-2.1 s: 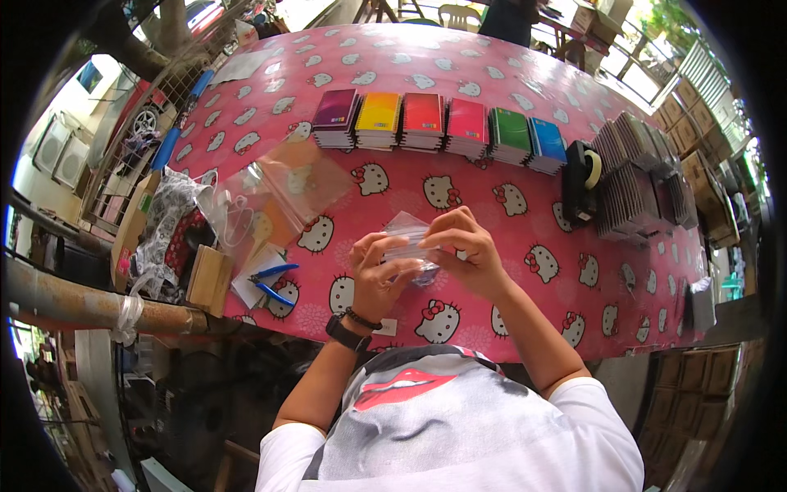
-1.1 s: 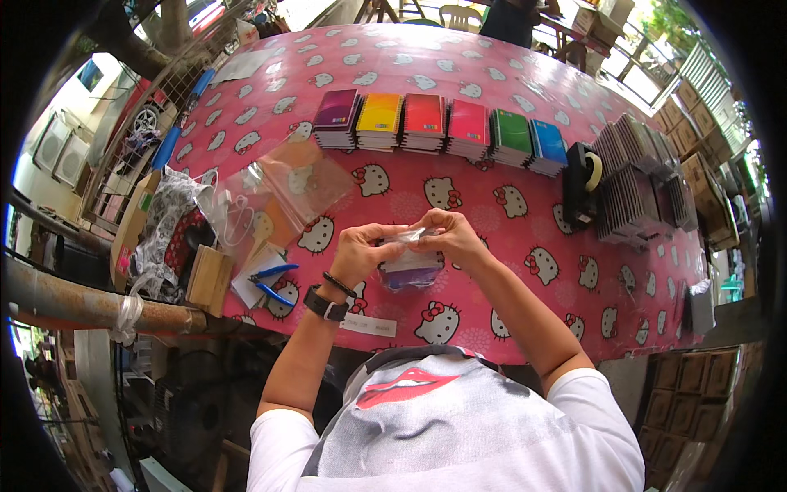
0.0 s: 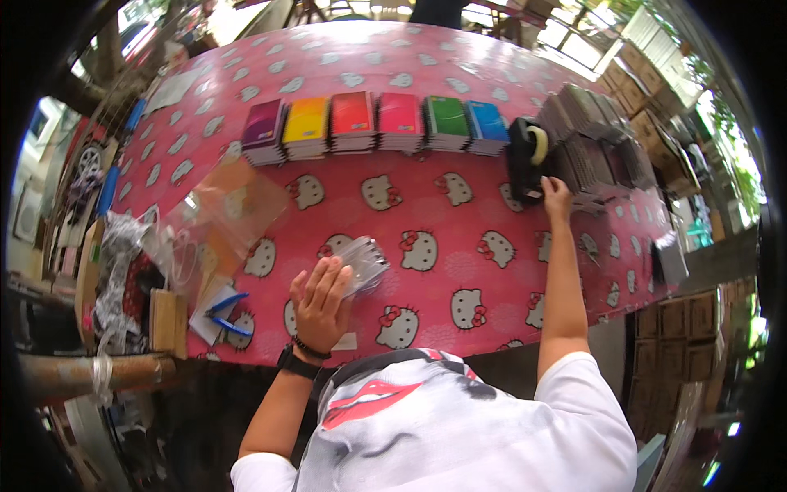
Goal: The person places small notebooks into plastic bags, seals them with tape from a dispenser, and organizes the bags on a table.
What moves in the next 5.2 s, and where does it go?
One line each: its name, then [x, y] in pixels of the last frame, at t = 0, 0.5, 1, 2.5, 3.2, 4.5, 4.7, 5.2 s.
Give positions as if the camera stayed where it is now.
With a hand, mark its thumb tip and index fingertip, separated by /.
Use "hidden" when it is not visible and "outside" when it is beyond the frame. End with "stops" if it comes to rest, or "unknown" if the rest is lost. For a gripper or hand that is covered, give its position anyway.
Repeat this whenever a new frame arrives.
left hand: [349, 293]/[347, 268] [354, 289]/[354, 265] [359, 287]/[346, 276] [324, 268]/[305, 230] [309, 310]/[308, 293] [346, 328]/[370, 286] stops
right hand: [543, 175]/[549, 177] [538, 201]/[536, 205] [361, 269]/[376, 282] [379, 254]/[381, 223] [436, 267]/[405, 267] [419, 266]/[385, 241] [543, 159]/[544, 159] [537, 197]/[535, 202]

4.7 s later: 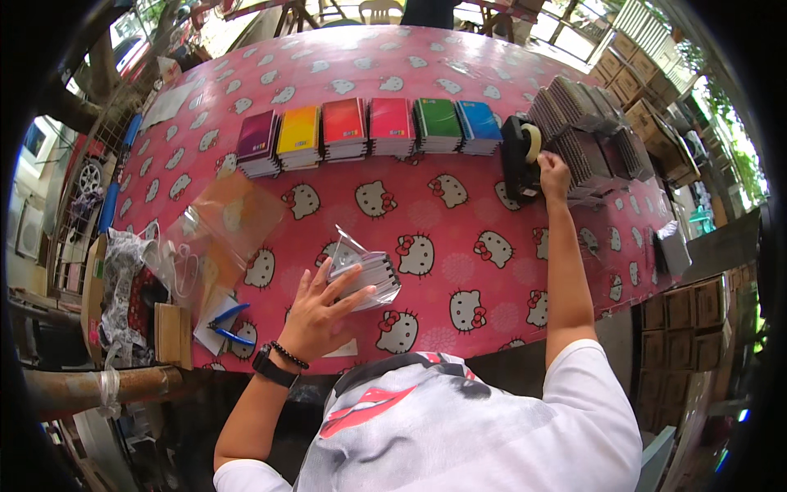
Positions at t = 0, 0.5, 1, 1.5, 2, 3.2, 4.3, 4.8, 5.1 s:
left hand: [348, 332]/[371, 291] [346, 332]/[366, 290] [345, 339]/[369, 291] [336, 320]/[324, 276] [363, 308]/[333, 250] [348, 270]/[309, 238] [373, 326]/[364, 285] [376, 327]/[368, 282] [380, 319]/[385, 270]
right hand: [537, 155]/[538, 155] [533, 194]/[532, 198] [357, 254]/[370, 262] [412, 267]/[411, 247] [353, 264]/[355, 257] [357, 276]/[365, 261] [534, 187]/[535, 191] [356, 274]/[374, 265] [359, 279]/[375, 259]

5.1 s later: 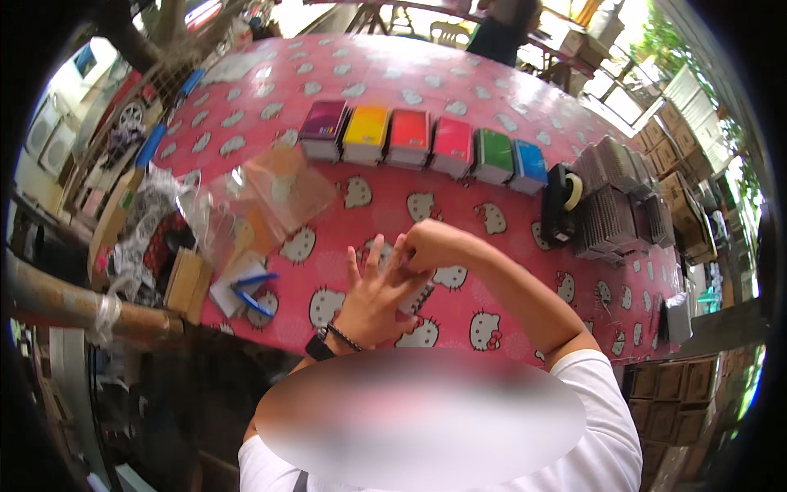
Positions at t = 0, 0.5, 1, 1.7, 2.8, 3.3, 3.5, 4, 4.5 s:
plastic-wrapped notebook bundle: [403, 280] [505, 269] [586, 258] hidden hidden hidden hidden hidden hidden
clear plastic wrapper: hidden hidden hidden hidden [237, 212] [252, 204] [293, 199] [443, 217] [410, 266]
left hand: [410, 319]/[429, 273] [369, 307]/[402, 267] [558, 280]/[542, 224] [394, 318]/[386, 305] [243, 259]/[227, 236] [254, 263]/[236, 239] [262, 264]/[247, 242] [383, 248]/[387, 232] [380, 247]/[373, 230]
right hand: [400, 277]/[418, 262] [395, 264]/[399, 267] [561, 290]/[605, 260] [546, 211]/[541, 201] [250, 255]/[252, 253] [246, 240]/[245, 243] [343, 164]/[335, 169] [374, 286]/[375, 275] [423, 297]/[427, 264]

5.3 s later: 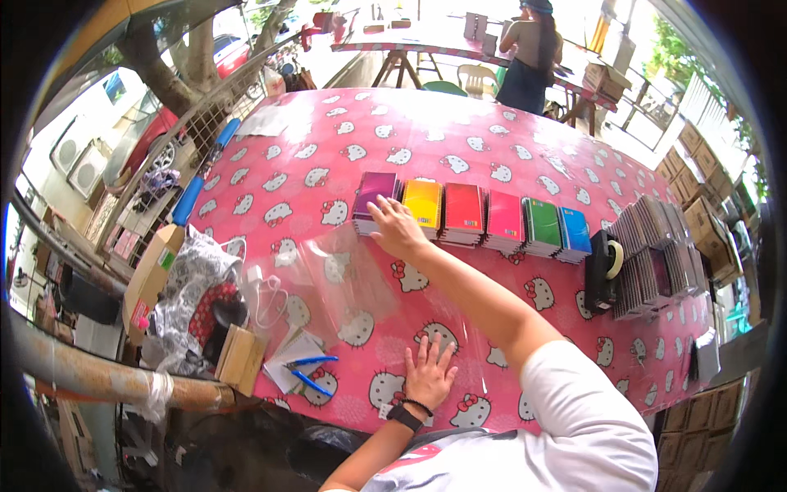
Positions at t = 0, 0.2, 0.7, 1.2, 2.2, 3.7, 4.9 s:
purple spiral notebook: [375, 193] [372, 199] [384, 272] [443, 336] [424, 359] hidden hidden
yellow spiral notebook: [422, 203] [422, 203] [422, 203] [415, 206] [444, 323] [428, 317] [427, 317]
red spiral notebook: [464, 208] [464, 208] [464, 208] [464, 208] [464, 208] [446, 336] [447, 337]
pink spiral notebook: [504, 215] [504, 215] [504, 215] [504, 215] [504, 215] [492, 275] [458, 209]
left hand: [455, 369]/[451, 345] [452, 371]/[449, 346] [380, 299]/[346, 280] [439, 339]/[427, 334] [430, 326]/[427, 326] [433, 329]/[423, 326] [437, 330]/[426, 325]
right hand: [375, 230]/[373, 210] [367, 223]/[366, 215] [405, 259]/[395, 246] [424, 229]/[423, 227] [459, 315]/[458, 307] [508, 291]/[517, 285] [472, 219]/[468, 208]

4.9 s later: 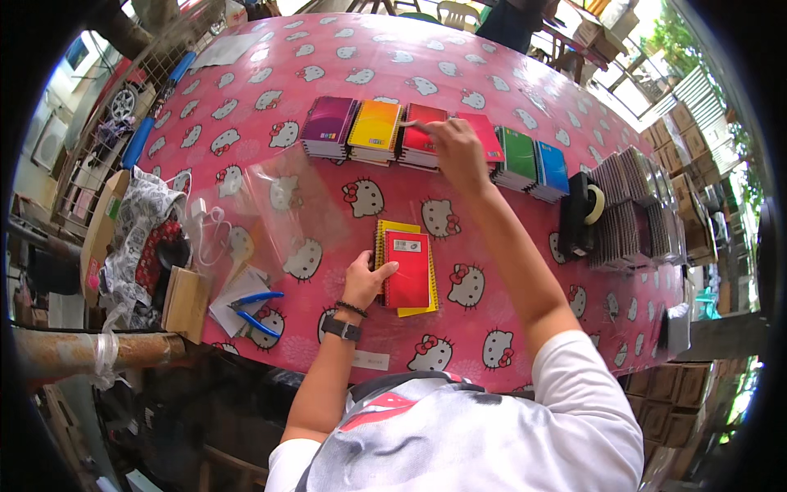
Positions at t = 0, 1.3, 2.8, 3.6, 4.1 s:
yellow spiral notebook: [385, 246] [385, 232] hidden [426, 212] hidden
yellow spiral notebook: [427, 295] [417, 310] [417, 314] hidden hidden
red spiral notebook: [407, 269] [379, 279] [396, 298] hidden hidden
pink spiral notebook: [424, 127] [415, 271] [436, 273] hidden hidden
green spiral notebook: [518, 154] [518, 154] [400, 251] [406, 242] hidden
blue spiral notebook: [552, 167] [552, 167] [556, 164] [439, 272] [438, 278]
left hand: [396, 261]/[385, 255] [375, 248]/[383, 251] [401, 263]/[383, 250] [414, 279]/[398, 235] [416, 294]/[397, 232]
right hand: [440, 139]/[436, 127] [416, 235]/[392, 222] [566, 177]/[564, 173] [438, 271]/[470, 225] [454, 287]/[455, 225]

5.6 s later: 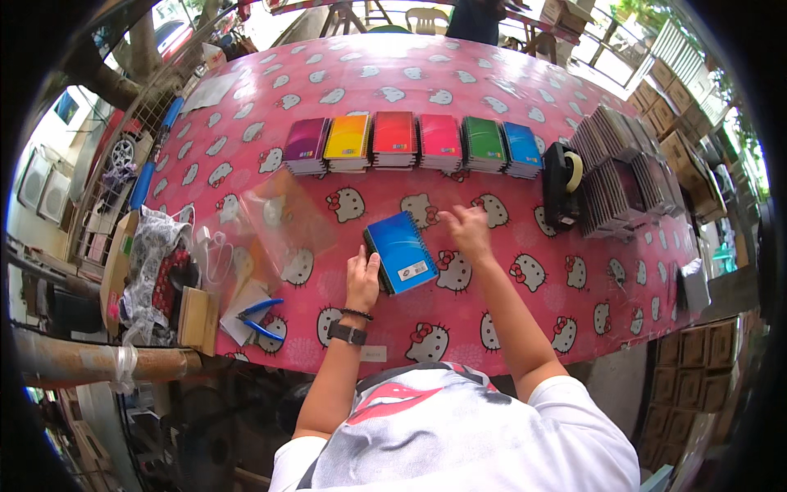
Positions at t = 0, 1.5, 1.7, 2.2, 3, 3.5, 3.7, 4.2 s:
clear plastic wrapper: [406, 271] [406, 271] [406, 271] [394, 268] [429, 250] [399, 212] [398, 201] [384, 206]
left hand: [372, 253]/[366, 244] [388, 253]/[367, 244] [375, 256]/[365, 242] [341, 275]/[329, 273] [403, 278]/[402, 274] [363, 201]/[357, 190] [390, 279]/[387, 255] [402, 279]/[382, 231]
right hand: [443, 212]/[450, 212] [408, 260]/[401, 231] [404, 262]/[397, 233] [403, 258]/[397, 229] [387, 245]/[397, 243] [395, 239]/[400, 240] [395, 246]/[401, 246] [431, 282]/[411, 227]

